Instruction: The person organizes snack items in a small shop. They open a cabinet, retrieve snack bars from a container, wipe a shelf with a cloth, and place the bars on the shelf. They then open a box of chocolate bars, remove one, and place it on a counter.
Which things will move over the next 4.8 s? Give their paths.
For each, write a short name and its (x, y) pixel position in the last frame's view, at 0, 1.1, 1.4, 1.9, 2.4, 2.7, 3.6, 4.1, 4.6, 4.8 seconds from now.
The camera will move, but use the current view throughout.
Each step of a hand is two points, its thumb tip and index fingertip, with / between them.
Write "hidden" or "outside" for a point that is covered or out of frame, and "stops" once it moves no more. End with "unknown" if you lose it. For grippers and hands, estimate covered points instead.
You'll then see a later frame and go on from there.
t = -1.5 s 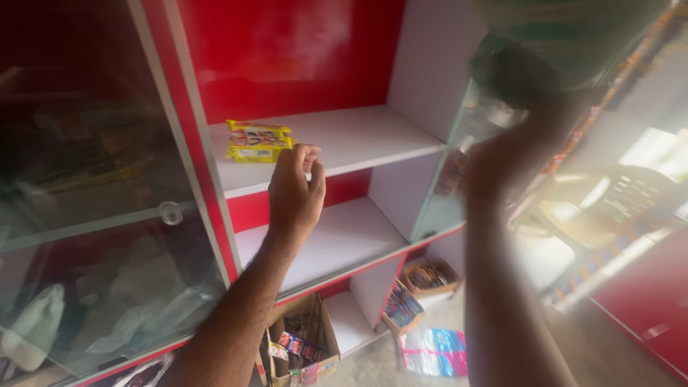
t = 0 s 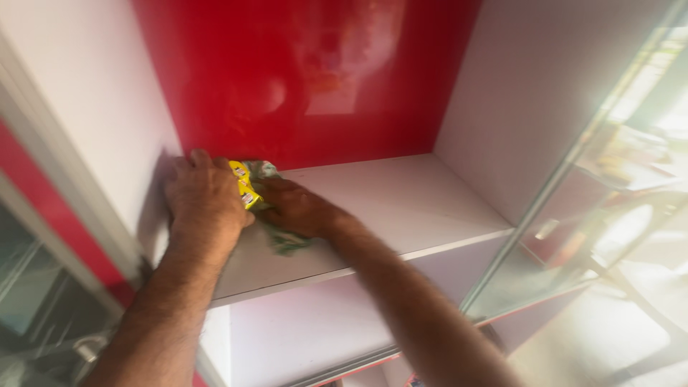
green striped cloth: (277, 215) (460, 100) (222, 38) (276, 118) (415, 147) (348, 186) (337, 156) (234, 169) (321, 273) (426, 200)
stack of yellow CNC snack packets: (237, 185) (289, 200) (255, 194) (237, 178) (241, 181) (243, 182) (268, 180) stops
left hand: (250, 219)/(211, 167) (324, 212)/(302, 186) (285, 202)/(265, 178) (267, 190)/(247, 173) (278, 194)/(247, 162) (276, 197)/(249, 164) (279, 184)/(250, 160) (278, 314)/(269, 269) (262, 224)/(258, 218) (297, 211)/(281, 166)
right hand: (271, 209)/(260, 191) (374, 65)/(388, 51) (213, 114)/(193, 74) (308, 135)/(295, 121) (379, 148)/(394, 139) (359, 186)/(351, 169) (341, 119)/(335, 124) (179, 208)/(188, 199) (336, 258)/(332, 238) (432, 202)/(442, 197)

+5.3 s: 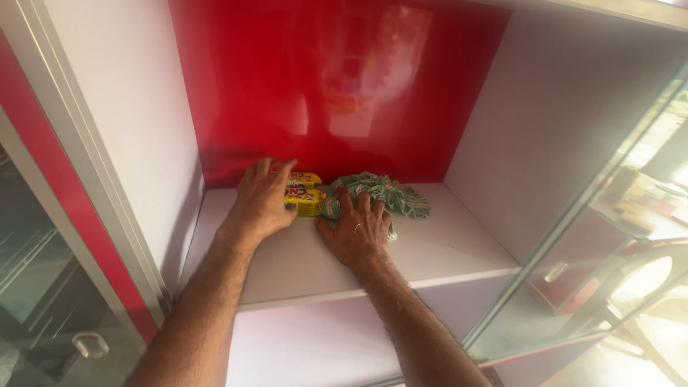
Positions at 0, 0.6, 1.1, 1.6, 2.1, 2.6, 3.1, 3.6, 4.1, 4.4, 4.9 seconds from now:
green striped cloth: (378, 198) (333, 186) (360, 196) (346, 200) stops
stack of yellow CNC snack packets: (295, 193) (264, 188) (259, 193) (260, 191) (264, 194) (263, 194) (262, 192) (249, 189) (249, 188) (237, 180) (248, 194)
yellow CNC snack packet: hidden hidden hidden hidden hidden hidden hidden hidden (258, 193) (265, 181) (250, 186)
left hand: (291, 214)/(291, 163) (278, 208)/(254, 159) (261, 206)/(223, 180) (242, 199)/(227, 176) (242, 203)/(241, 175) (226, 195)/(230, 173) (243, 195)/(236, 173) (235, 203)/(225, 177) (246, 204)/(228, 178) (240, 191)/(229, 177) (233, 177)/(210, 160)
right hand: (319, 224)/(341, 189) (288, 210)/(299, 179) (314, 198)/(325, 178) (284, 206)/(293, 193) (284, 212)/(290, 187) (289, 211)/(292, 192) (266, 210)/(278, 172) (248, 209)/(265, 175) (257, 207)/(272, 177) (263, 189)/(280, 162) (255, 213)/(254, 177)

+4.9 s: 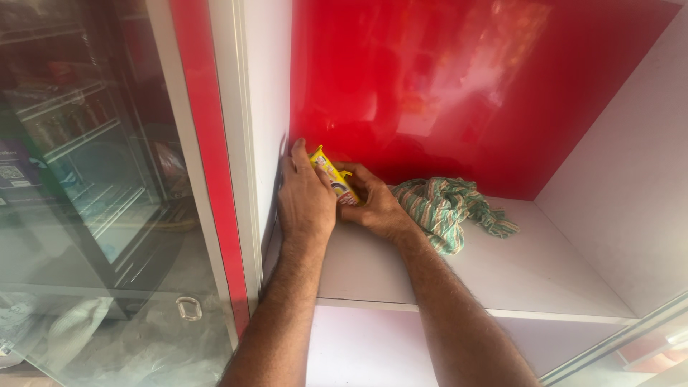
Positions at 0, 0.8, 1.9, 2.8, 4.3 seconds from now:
stack of yellow CNC snack packets: (326, 185) (332, 199) (342, 198) (341, 202) (332, 181)
yellow CNC snack packet: (334, 177) (329, 172) (371, 169) (352, 148) (336, 184)
left hand: (320, 167)/(300, 147) (324, 184)/(316, 173) (342, 187)/(325, 175) (357, 198)/(331, 163) (321, 198)/(318, 166)
right hand: (336, 206)/(339, 169) (342, 177)/(343, 173) (400, 145)/(401, 151) (352, 172)/(362, 156) (338, 198)/(350, 165)

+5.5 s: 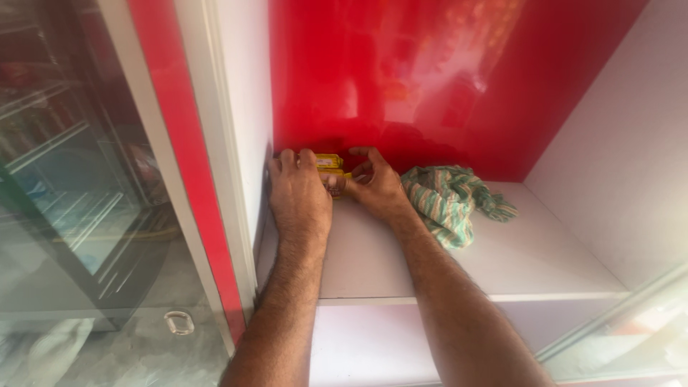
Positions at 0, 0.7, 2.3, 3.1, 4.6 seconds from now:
stack of yellow CNC snack packets: (325, 175) (311, 173) (346, 201) hidden hidden
left hand: (322, 185)/(306, 161) (343, 185)/(339, 165) (391, 264)/(366, 270) (444, 373)/(427, 336) unknown
right hand: (334, 179)/(354, 156) (352, 216)/(364, 179) (388, 355)/(423, 277) outside unknown

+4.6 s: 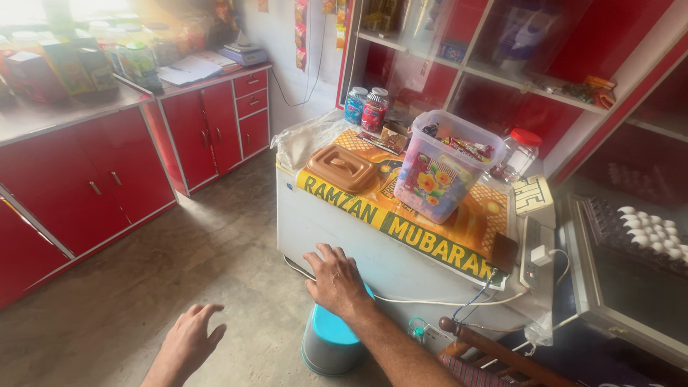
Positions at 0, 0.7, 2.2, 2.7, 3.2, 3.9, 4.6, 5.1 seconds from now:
left hand: (222, 330)/(219, 309) (330, 240)/(331, 227) (436, 213)/(443, 200) (490, 276)/(504, 257) (591, 362)/(602, 344) outside outside outside
right hand: (309, 285)/(308, 257) (365, 234)/(367, 212) (451, 218)/(460, 198) (521, 282)/(534, 261) (634, 385)/(658, 366) outside outside outside

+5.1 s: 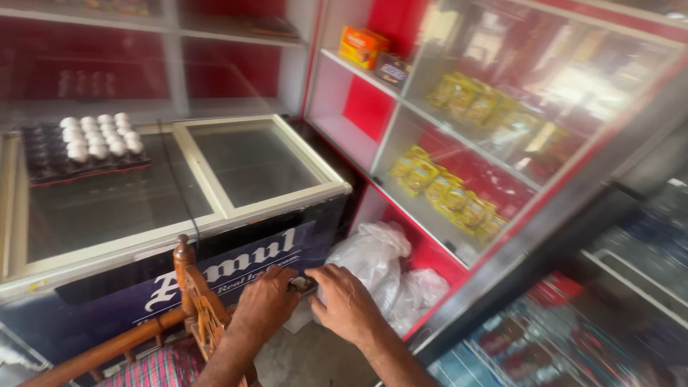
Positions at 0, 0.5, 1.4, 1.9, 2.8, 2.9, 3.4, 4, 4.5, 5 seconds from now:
brown Snickers box: (391, 71) (391, 71) (391, 71) (391, 71) (397, 69) (398, 69) (399, 70) (390, 69) (387, 72) (331, 74)
left hand: (295, 296)/(293, 273) (299, 253)/(289, 229) (308, 186)/(301, 168) (315, 129)/(312, 113) (314, 118)/(310, 107) (316, 116)/(311, 105) (312, 115)/(308, 104) (315, 120)/(311, 112) (318, 116)/(315, 108) (301, 86)/(302, 100)
right hand: (311, 299)/(310, 272) (321, 231)/(318, 206) (323, 164)/(325, 147) (344, 107)/(352, 89) (375, 84)/(381, 61) (374, 81)/(382, 59) (375, 77)/(383, 64) (383, 66)/(394, 55) (383, 79)/(393, 54) (332, 79)/(331, 59)

